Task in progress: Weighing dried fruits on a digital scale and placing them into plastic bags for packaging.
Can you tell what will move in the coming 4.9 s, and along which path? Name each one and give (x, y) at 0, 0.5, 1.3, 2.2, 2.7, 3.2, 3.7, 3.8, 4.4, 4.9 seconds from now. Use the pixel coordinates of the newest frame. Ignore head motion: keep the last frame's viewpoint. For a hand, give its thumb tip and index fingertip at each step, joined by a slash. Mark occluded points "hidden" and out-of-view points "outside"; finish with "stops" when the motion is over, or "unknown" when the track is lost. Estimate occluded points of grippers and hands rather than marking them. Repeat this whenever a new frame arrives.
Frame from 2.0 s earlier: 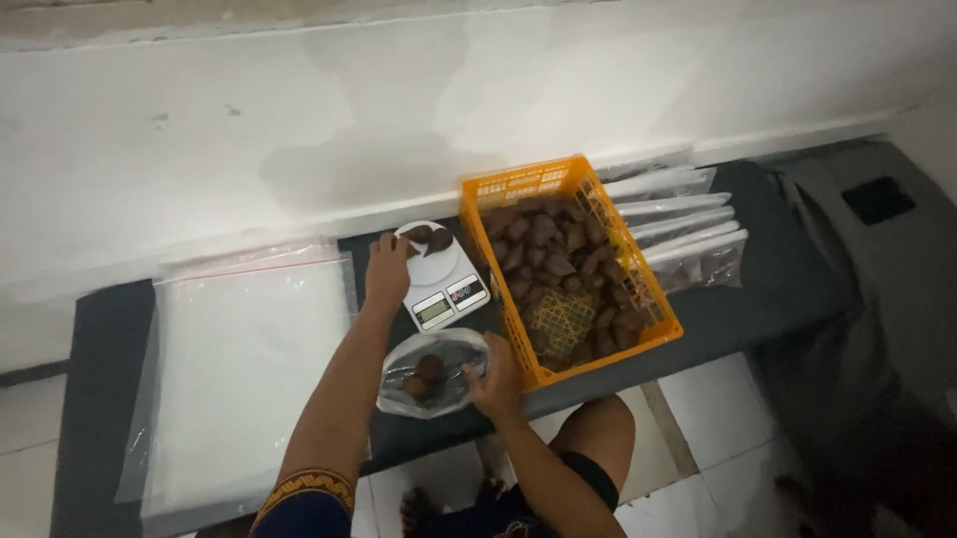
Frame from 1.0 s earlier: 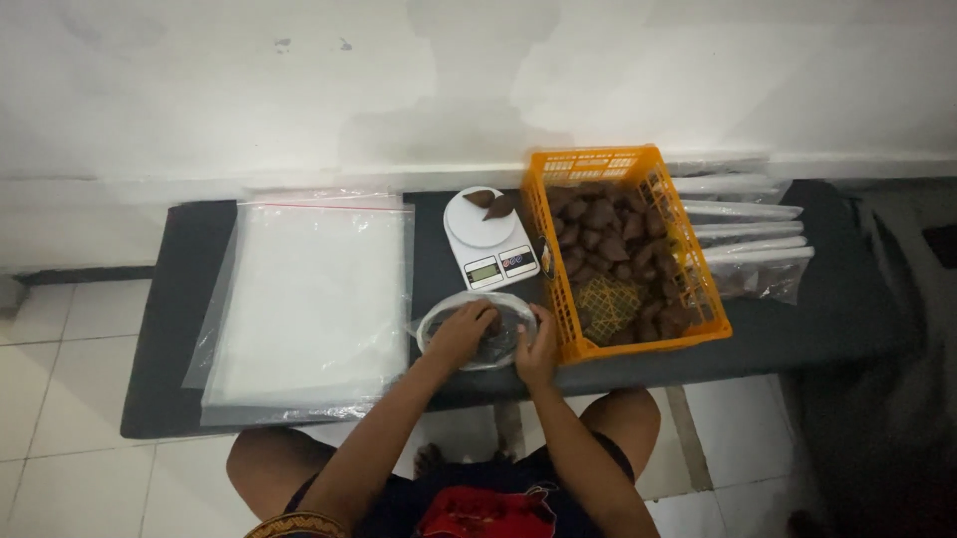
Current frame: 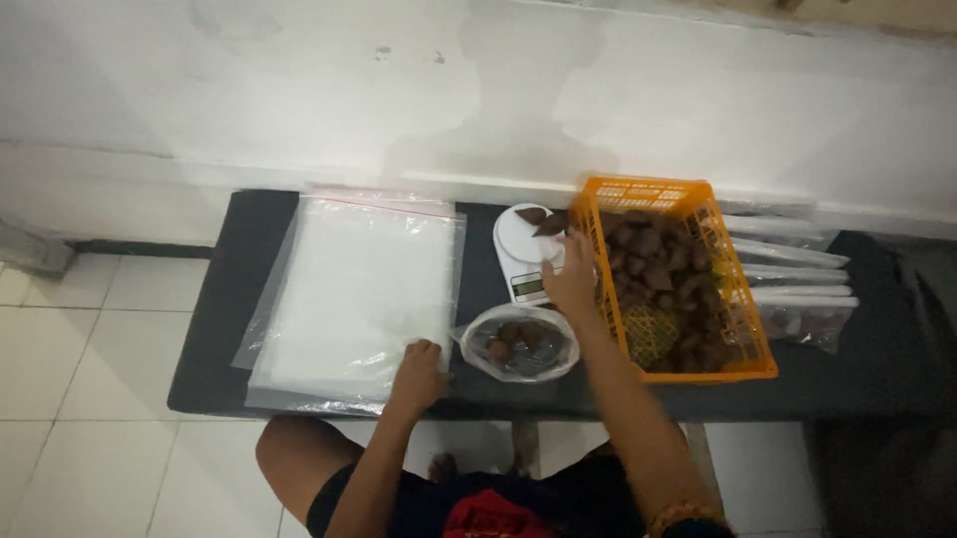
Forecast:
clear zip bag with fruit: (517, 344) (517, 344) (517, 344) (520, 346) (520, 343) (516, 343) (528, 344) (523, 343) (519, 348) (519, 317)
brown teardrop-shaped fruit: (552, 224) (541, 236) (527, 340) hidden hidden hidden hidden hidden hidden hidden
brown teardrop-shaped fruit: (532, 215) (532, 215) (532, 215) (532, 215) (531, 214) (557, 322) (536, 332) hidden hidden hidden
left hand: (447, 377)/(439, 353) (450, 383)/(438, 359) (461, 368)/(447, 349) (518, 270)/(512, 253) (530, 234)/(544, 215) (563, 334)/(561, 312) (509, 323)/(506, 311) (483, 323)/(472, 308) (490, 360)/(489, 352) (438, 304)/(434, 299)
right hand: (545, 265)/(558, 242) (546, 243)/(549, 226) (543, 362)/(527, 347) (546, 349)/(579, 319) (547, 347)/(573, 320) (567, 348)/(573, 324) (565, 352)/(578, 326) (565, 348)/(572, 333) (556, 335)/(557, 326) (608, 319)/(607, 308)

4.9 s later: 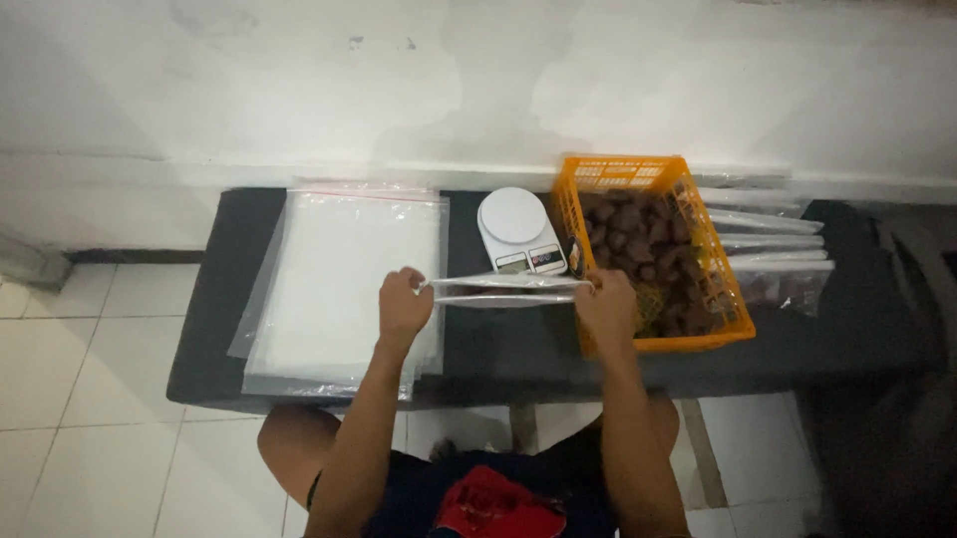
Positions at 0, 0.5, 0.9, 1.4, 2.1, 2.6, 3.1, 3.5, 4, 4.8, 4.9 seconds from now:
clear zip bag with fruit: (504, 294) (495, 333) (492, 334) (492, 326) (495, 342) (496, 323) (499, 340) (497, 344) (502, 325) stops
left hand: (425, 287)/(421, 282) (432, 340)/(444, 330) (448, 332)/(447, 327) (418, 326)/(416, 319) (451, 336)/(444, 328) (410, 316)/(403, 304) (421, 335)/(425, 324) (434, 332)/(428, 332) (419, 315)/(416, 310) (423, 323)/(422, 319) (413, 321)/(413, 315)
right hand: (589, 289)/(588, 280) (562, 322)/(552, 320) (539, 321)/(536, 313) (574, 317)/(572, 309) (546, 327)/(552, 319) (589, 309)/(586, 297) (578, 319)/(563, 310) (567, 324)/(568, 315) (588, 311)/(589, 302) (590, 316)/(588, 308) (603, 312)/(601, 303)

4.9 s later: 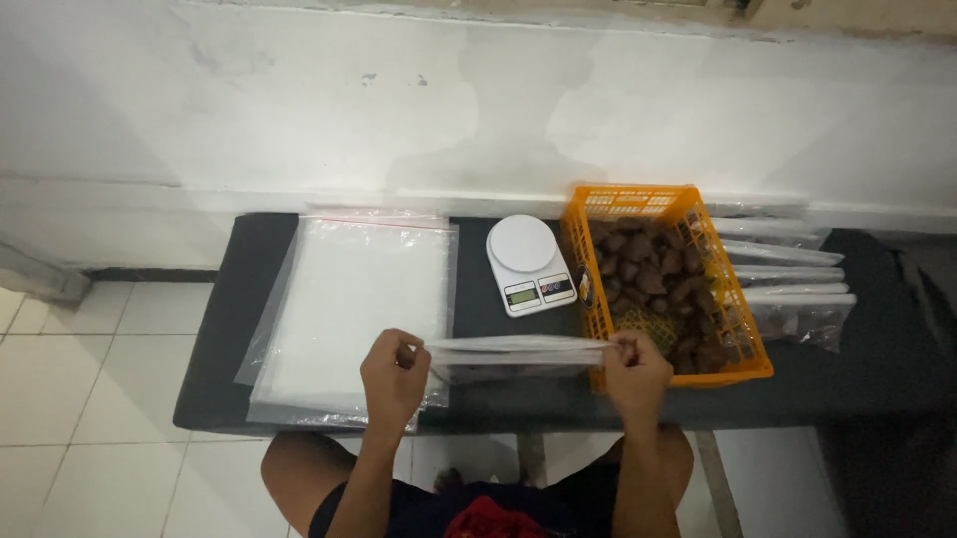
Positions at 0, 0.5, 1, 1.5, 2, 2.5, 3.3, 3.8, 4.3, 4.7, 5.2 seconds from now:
clear zip bag with fruit: (516, 360) (518, 369) (515, 361) (521, 358) (519, 367) (517, 370) (518, 342) (460, 235) (433, 299) stops
left hand: (419, 353)/(419, 348) (423, 351)/(434, 347) (418, 357)/(419, 343) (424, 341)/(429, 340) (456, 367)/(454, 365) (456, 363)/(453, 363) (412, 319)/(408, 315) (345, 216)/(340, 200) (375, 374)/(366, 352) (371, 362)/(375, 343) (380, 354)/(373, 354)
right hand: (613, 349)/(611, 339) (623, 348)/(612, 348) (614, 357)/(615, 345) (618, 341)/(611, 340) (594, 352)/(593, 344) (592, 355)/(589, 352) (643, 322)/(636, 312) (576, 205)/(572, 180) (513, 346)/(508, 325) (512, 351)/(499, 331) (504, 337)/(507, 331)

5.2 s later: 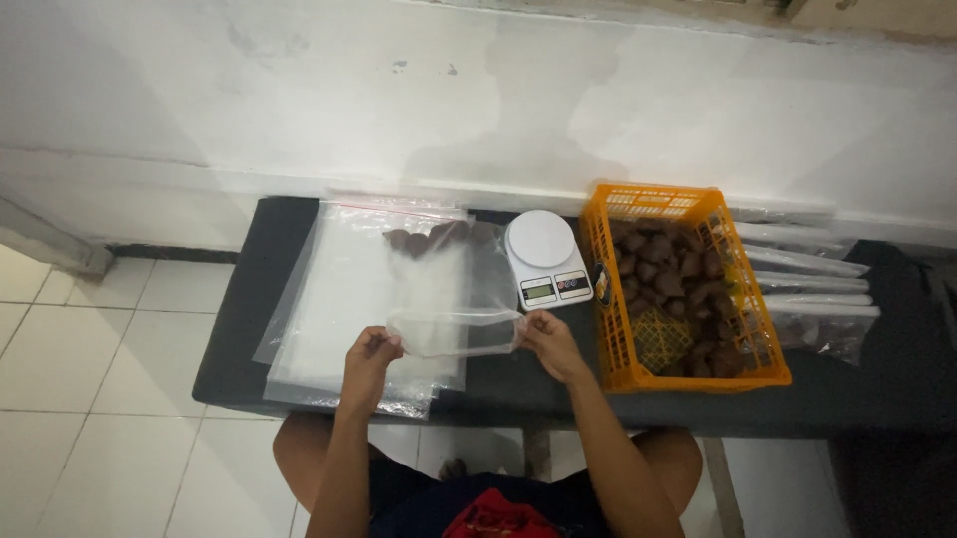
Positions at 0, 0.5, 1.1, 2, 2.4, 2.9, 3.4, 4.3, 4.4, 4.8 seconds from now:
left hand: (396, 338)/(389, 338) (381, 353)/(380, 343) (412, 377)/(421, 354) (415, 372)/(413, 360) (417, 364)/(413, 355) (373, 360)/(372, 348) (376, 353)/(382, 347) (333, 224)/(333, 213) (324, 220)/(323, 209) (359, 354)/(368, 354)
right hand: (519, 329)/(521, 322) (539, 327)/(539, 316) (527, 355)/(529, 339) (543, 353)/(536, 333) (538, 343)/(541, 333) (553, 339)/(550, 332) (552, 336)/(550, 334) (592, 216)/(594, 209) (594, 208)/(595, 201) (537, 332)/(535, 327)

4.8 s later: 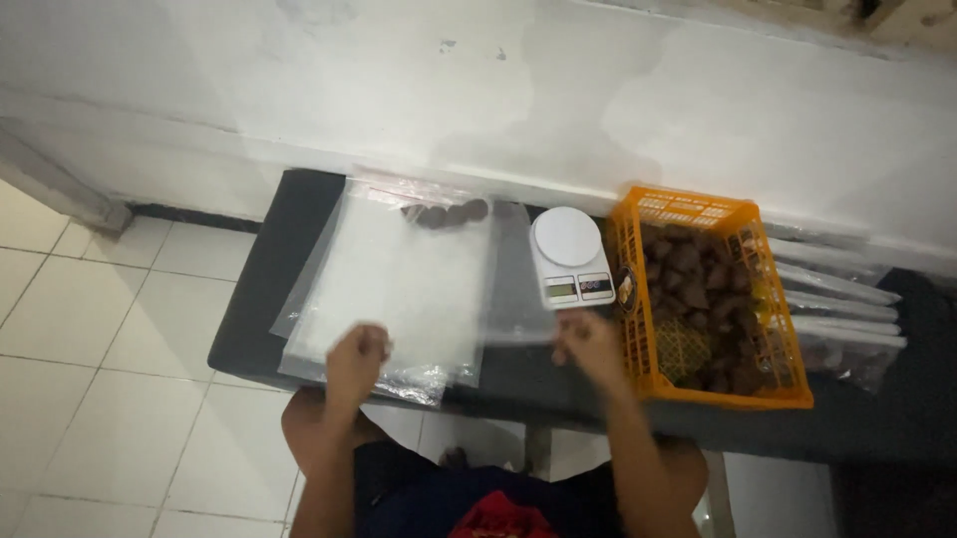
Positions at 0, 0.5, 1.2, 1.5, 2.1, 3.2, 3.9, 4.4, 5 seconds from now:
clear zip bag with fruit: (467, 273) (461, 295) (462, 284) (466, 295) (466, 292) (468, 292) (470, 285) stops
left hand: (377, 338)/(386, 339) (433, 317)/(422, 294) (472, 266)/(454, 239) (467, 267)/(446, 239) (427, 370)/(403, 332) (435, 378)/(445, 367) (417, 350)/(418, 346) (409, 360)/(413, 346) (410, 341)/(415, 329)
right hand: (559, 333)/(557, 327) (523, 308)/(532, 291) (466, 270)/(466, 247) (469, 278)/(474, 247) (497, 383)/(503, 341) (519, 371)/(509, 372) (520, 348)/(515, 350) (530, 364)/(523, 356) (534, 339)/(529, 339)

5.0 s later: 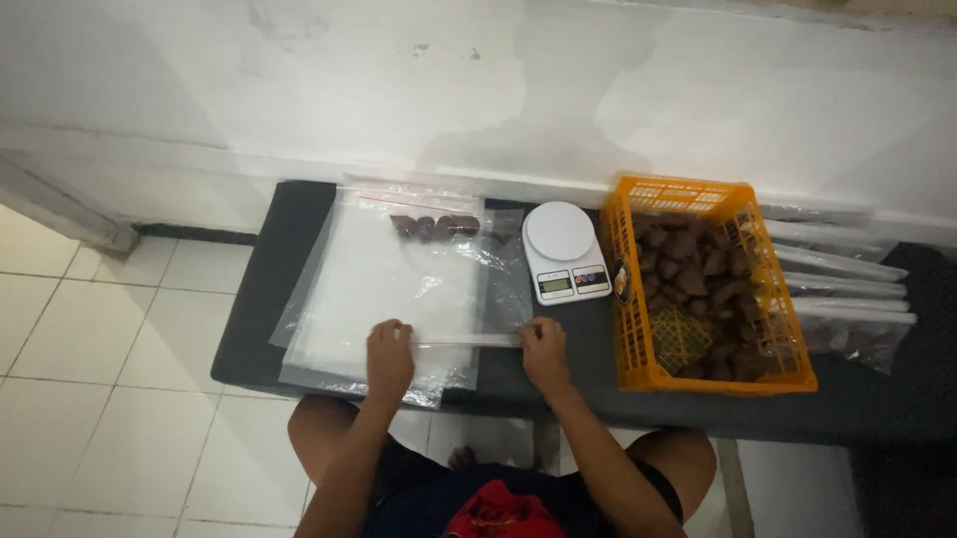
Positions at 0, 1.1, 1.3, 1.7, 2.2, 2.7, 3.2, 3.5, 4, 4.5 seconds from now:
left hand: (403, 342)/(407, 331) (422, 326)/(418, 324) (418, 336)/(417, 328) (394, 319)/(398, 316) (410, 321)/(416, 310) (460, 350)/(444, 318) (406, 330)/(413, 320) (398, 309)/(398, 301) (420, 338)/(421, 311) (405, 315)/(406, 316)
right hand: (526, 333)/(521, 334) (518, 325)/(520, 322) (515, 334)/(516, 330) (527, 314)/(525, 311) (517, 324)/(518, 311) (482, 349)/(490, 317) (514, 324)/(505, 320) (511, 305)/(511, 302) (497, 339)/(488, 312) (509, 305)/(505, 302)

